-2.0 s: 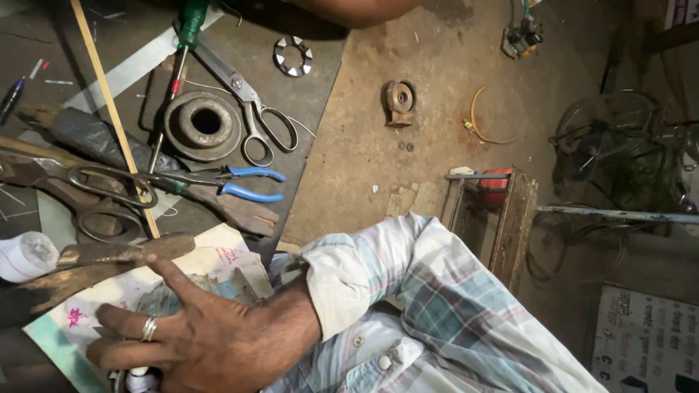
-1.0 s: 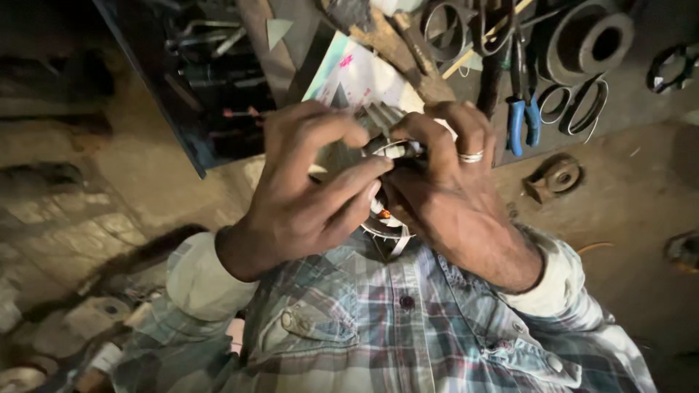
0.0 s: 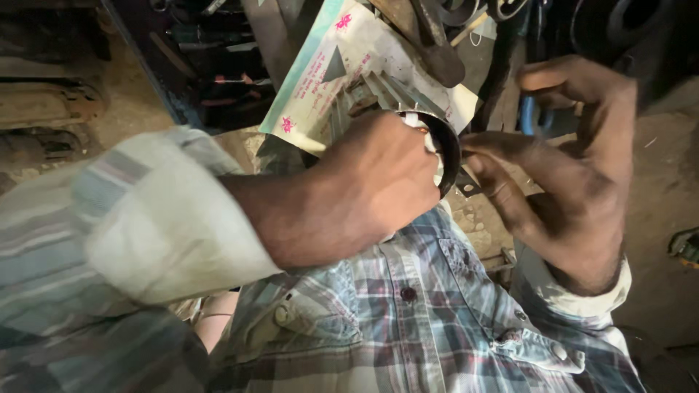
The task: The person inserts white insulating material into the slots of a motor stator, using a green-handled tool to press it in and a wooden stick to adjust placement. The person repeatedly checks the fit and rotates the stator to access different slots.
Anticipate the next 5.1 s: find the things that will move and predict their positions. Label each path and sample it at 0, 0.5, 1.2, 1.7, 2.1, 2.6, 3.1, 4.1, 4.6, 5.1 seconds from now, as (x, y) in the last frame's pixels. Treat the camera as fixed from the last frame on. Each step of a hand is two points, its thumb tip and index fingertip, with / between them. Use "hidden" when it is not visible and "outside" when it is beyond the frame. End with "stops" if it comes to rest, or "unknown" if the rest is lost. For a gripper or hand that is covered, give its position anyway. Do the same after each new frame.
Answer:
finned motor stator with taped windings: (413, 136) (398, 154) (391, 154) (418, 153) (414, 145) (409, 146) (416, 149) (417, 143) (406, 142) (402, 146)
white insulating tape strip: (401, 223) (401, 222) (402, 222) (407, 207) (408, 207) (414, 212) (413, 212) (413, 205) (411, 210) (407, 214)
left hand: (387, 194)/(377, 191) (403, 164)/(404, 135) (402, 187)/(397, 121) (410, 176)/(400, 156) (395, 161)/(378, 153) (402, 177)/(394, 172) (403, 165)/(388, 158) (407, 148)/(388, 151) (397, 178)/(379, 172) (405, 171)/(403, 157)
right hand: (460, 162)/(465, 130) (406, 181)/(417, 149) (394, 146)/(399, 105) (415, 171)/(405, 147) (428, 161)/(433, 159) (417, 164)/(414, 143) (429, 157)/(400, 144) (434, 162)/(434, 166) (422, 160)/(413, 146) (417, 154)/(405, 133)

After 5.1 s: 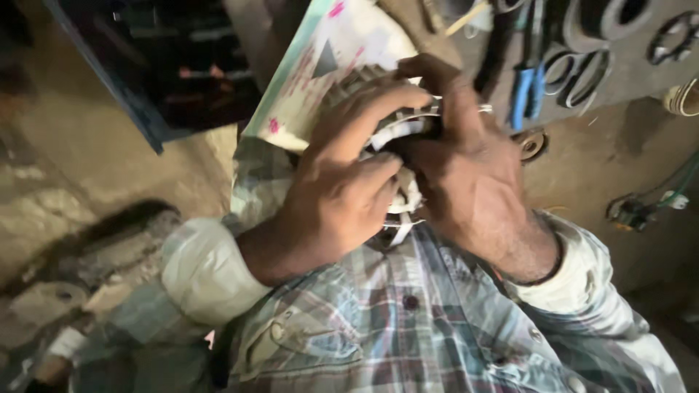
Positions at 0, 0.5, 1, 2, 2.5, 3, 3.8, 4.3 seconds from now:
finned motor stator with taped windings: (395, 147) (392, 151) (395, 144) (382, 131) (388, 141) (385, 132) (379, 130) (384, 120)
green-handled screwdriver: hidden outside outside outside (570, 203) (541, 223) (471, 242) (467, 213)
white insulating tape strip: (403, 218) (390, 218) (383, 208) (375, 206) (386, 214) (385, 208) (384, 206) (391, 174)
left hand: (399, 173)/(397, 159) (394, 206)/(392, 175) (395, 159)/(380, 144) (367, 207)/(374, 190) (377, 209)/(375, 198) (370, 202)/(391, 190) (363, 206)/(378, 189) (384, 216)/(391, 204)
right hand: (411, 155)/(398, 134) (456, 159)/(479, 147) outside outside (694, 231)/(681, 204) (695, 337)/(634, 297) (615, 302)/(596, 321) (629, 310)/(562, 276)

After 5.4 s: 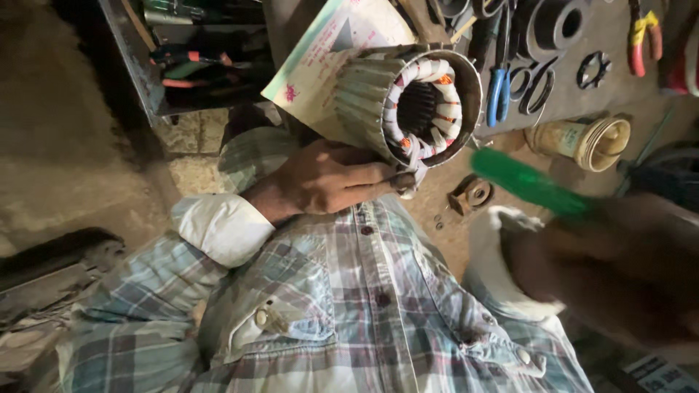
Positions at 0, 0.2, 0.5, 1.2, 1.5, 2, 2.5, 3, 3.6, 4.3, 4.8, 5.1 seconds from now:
finned motor stator with taped windings: (410, 106) (407, 105) (405, 106) (406, 114) (403, 116) (403, 115) (423, 105) (410, 101) (418, 106) (414, 120) (438, 45) (403, 113)
green-handled screwdriver: (568, 203) (497, 174) (622, 131) (504, 205) (459, 197) (544, 68) hidden hidden hidden hidden hidden hidden
white insulating tape strip: (416, 175) (412, 169) (412, 177) (417, 188) (414, 191) (406, 189) (417, 172) (403, 176) (415, 176) (436, 84) (439, 66) (441, 67)
left hand: (370, 185)/(402, 178) (366, 185)/(399, 179) (360, 189)/(391, 174) (372, 193)/(382, 185) (365, 195)/(382, 187) (352, 174)/(362, 171) (392, 139)/(384, 116) (390, 95)/(381, 95) (407, 111)/(404, 105) (452, 102)/(426, 89) (453, 81)/(451, 35) (437, 82)/(446, 32)
right hand: (696, 282)/(619, 248) (623, 245)/(566, 222) outside/(640, 219) (508, 350)/(494, 321) (500, 340)/(482, 314) (531, 141)/(527, 145) (501, 92)/(505, 80) (410, 141)/(423, 104) (412, 124)/(409, 93) (406, 230)/(409, 224) (400, 210)/(410, 184) (405, 250)/(424, 211)

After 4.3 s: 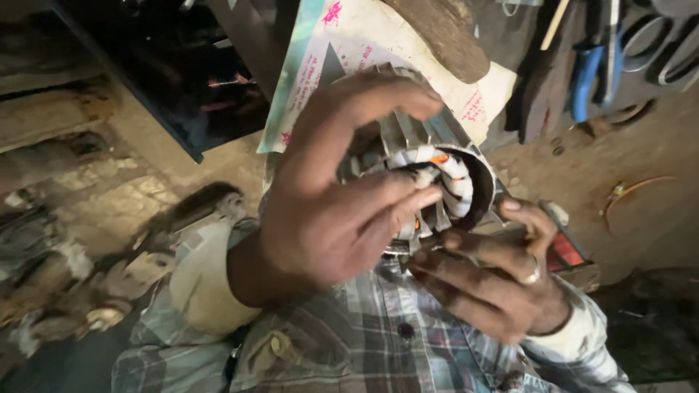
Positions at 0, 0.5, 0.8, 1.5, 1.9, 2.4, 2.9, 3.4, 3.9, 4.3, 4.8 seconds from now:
finned motor stator with taped windings: (426, 175) (414, 137) (414, 161) (412, 169) (409, 166) (412, 172) (417, 161) (420, 163) (447, 169) (449, 171) (442, 182)
small flat brown stick tool: outside outside outside outside outside outside (496, 160) (565, 352) (421, 271) (415, 294) (439, 275)
white insulating tape strip: (424, 177) (406, 185) (414, 178) (400, 258) (408, 240) (410, 246) (419, 245) (428, 244) (439, 234) (448, 225) (433, 231)
left hand: (447, 201)/(407, 189) (440, 184)/(416, 149) (418, 185)/(417, 129) (438, 218)/(418, 201) (382, 274)/(389, 264) (389, 244)/(406, 213) (404, 239)/(444, 232) (415, 219)/(426, 218) (429, 196)/(449, 193) (432, 195)/(443, 190) (426, 196)/(438, 193)
right hand: (428, 284)/(431, 281) (402, 291)/(414, 264) (424, 308)/(457, 256) (459, 252)/(467, 230) (643, 135)/(653, 112) (495, 32)/(510, 1) unknown

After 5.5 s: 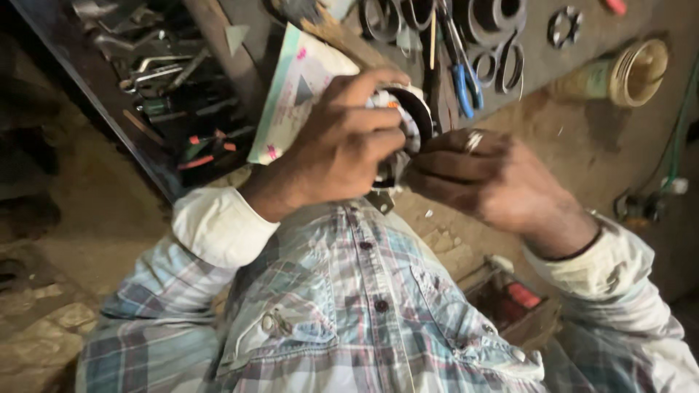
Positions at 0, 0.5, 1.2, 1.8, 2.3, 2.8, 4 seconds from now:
finned motor stator with taped windings: (395, 126) (397, 130) (389, 125) (389, 125) (378, 132) (354, 132) (358, 128)
small flat brown stick tool: (413, 159) (430, 147) (446, 82) (426, 94) (413, 102) stops
white insulating tape strip: (402, 171) (401, 168) (393, 156) (403, 168) (405, 188) (397, 175) (399, 170)
left hand: (379, 146)/(390, 140) (385, 151)/(389, 141) (382, 145)/(387, 135) (398, 166)/(398, 153) (390, 175)/(358, 92) (371, 185)/(297, 76) (370, 193)/(310, 91)
right hand: (436, 176)/(412, 175) (468, 159)/(442, 163) (489, 92)/(468, 76) (424, 168)/(423, 140) (419, 200)/(406, 184) (424, 160)/(406, 167) (448, 153)/(433, 167)

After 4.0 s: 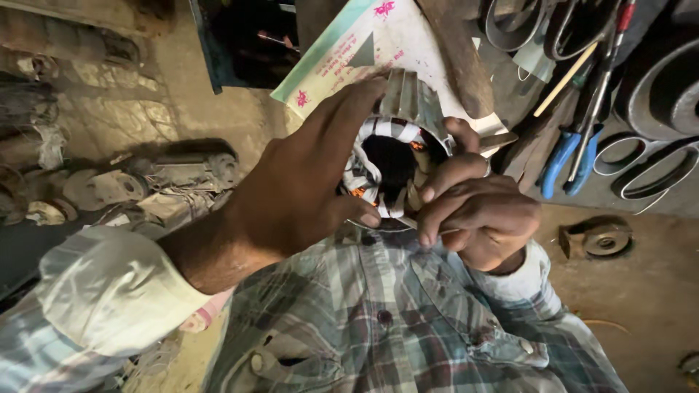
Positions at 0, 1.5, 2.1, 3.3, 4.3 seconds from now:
finned motor stator with taped windings: (395, 153) (371, 170) (360, 145) (383, 183) (358, 178)
white insulating tape strip: (406, 221) (333, 218) (305, 251) hidden (350, 247)
left hand: (370, 217)/(369, 87) (353, 165)/(338, 155) (343, 157)/(318, 139) (351, 192)/(338, 180) (321, 199)/(315, 195)
right hand: (455, 248)/(449, 236) (298, 251)/(316, 253) (359, 190)/(376, 165) (335, 231)/(340, 219) (348, 290)/(366, 293)

